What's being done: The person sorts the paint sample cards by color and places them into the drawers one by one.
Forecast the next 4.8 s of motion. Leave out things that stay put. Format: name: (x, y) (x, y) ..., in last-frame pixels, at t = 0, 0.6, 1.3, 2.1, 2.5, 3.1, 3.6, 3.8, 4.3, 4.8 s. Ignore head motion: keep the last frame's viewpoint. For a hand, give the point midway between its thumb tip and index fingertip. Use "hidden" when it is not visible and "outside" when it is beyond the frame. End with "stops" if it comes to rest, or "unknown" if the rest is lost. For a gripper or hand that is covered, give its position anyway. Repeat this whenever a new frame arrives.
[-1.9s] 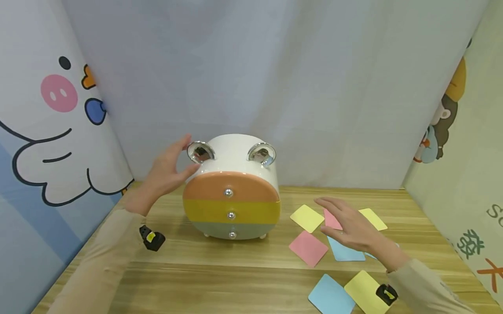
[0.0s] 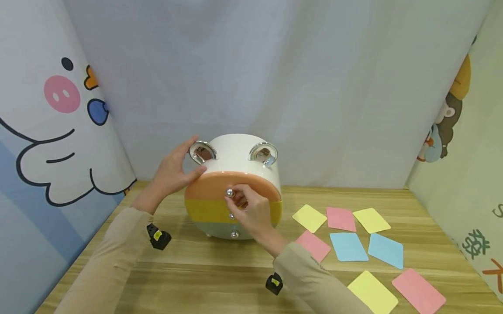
orange drawer: (231, 186) (232, 186) (230, 192) (229, 207) stops
right hand: (227, 193) (229, 191) (228, 201) (226, 221) (226, 227) (242, 225) (296, 224) (303, 232) (308, 244) (309, 247)

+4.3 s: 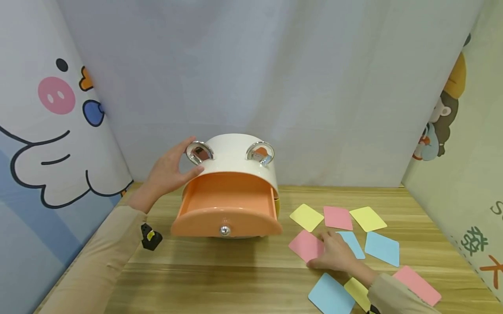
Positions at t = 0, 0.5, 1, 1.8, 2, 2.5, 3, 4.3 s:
pink paint sample card: (306, 247) (305, 247) (309, 248) (312, 217) (313, 199) (290, 185) (257, 194) (253, 207)
right hand: (306, 244) (306, 246) (315, 236) (319, 204) (320, 187) (298, 172) (266, 178) (278, 180)

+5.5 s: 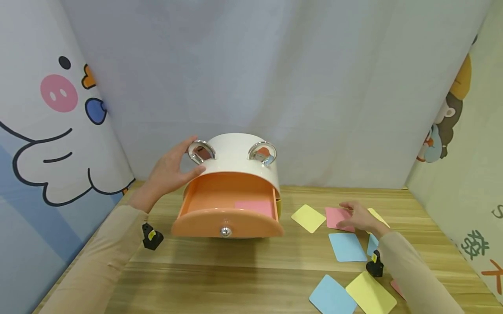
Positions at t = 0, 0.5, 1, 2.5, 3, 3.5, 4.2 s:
pink paint sample card: (339, 219) (338, 219) (341, 220) (292, 185) (254, 183) (233, 193) (228, 202)
right hand: (330, 211) (330, 215) (336, 208) (299, 170) (263, 167) (243, 181) (241, 191)

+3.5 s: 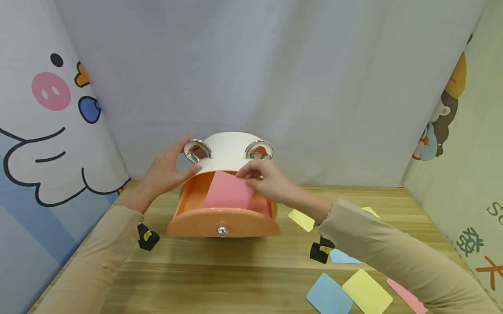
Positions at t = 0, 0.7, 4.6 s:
pink paint sample card: (229, 193) (225, 201) (229, 204)
pink paint sample card: (407, 297) (407, 297) (383, 227)
right hand: (240, 180) (238, 190) (379, 211)

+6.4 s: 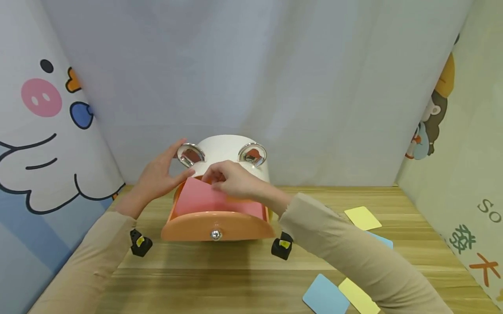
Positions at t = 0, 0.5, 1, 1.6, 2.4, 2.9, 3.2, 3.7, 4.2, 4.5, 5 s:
orange drawer: (219, 215) (219, 215) (219, 215) (219, 215) (219, 215) (216, 215) (217, 213) (218, 202) (220, 193) stops
right hand: (209, 184) (207, 189) (205, 191) (214, 178) (216, 239) (212, 233) (213, 229) (216, 213) (218, 199) stops

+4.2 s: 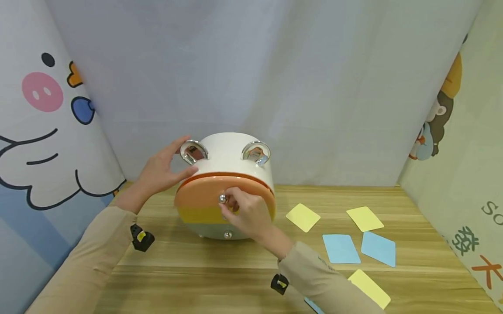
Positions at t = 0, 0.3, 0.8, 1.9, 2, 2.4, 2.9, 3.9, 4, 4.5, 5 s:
yellow drawer: (222, 215) (222, 215) (222, 215) (226, 213) (225, 213) (225, 218) (223, 227) (220, 237) stops
right hand: (222, 198) (222, 194) (224, 196) (225, 215) (225, 215) (225, 221) (222, 234) (218, 252) (218, 252) (224, 250) (286, 212)

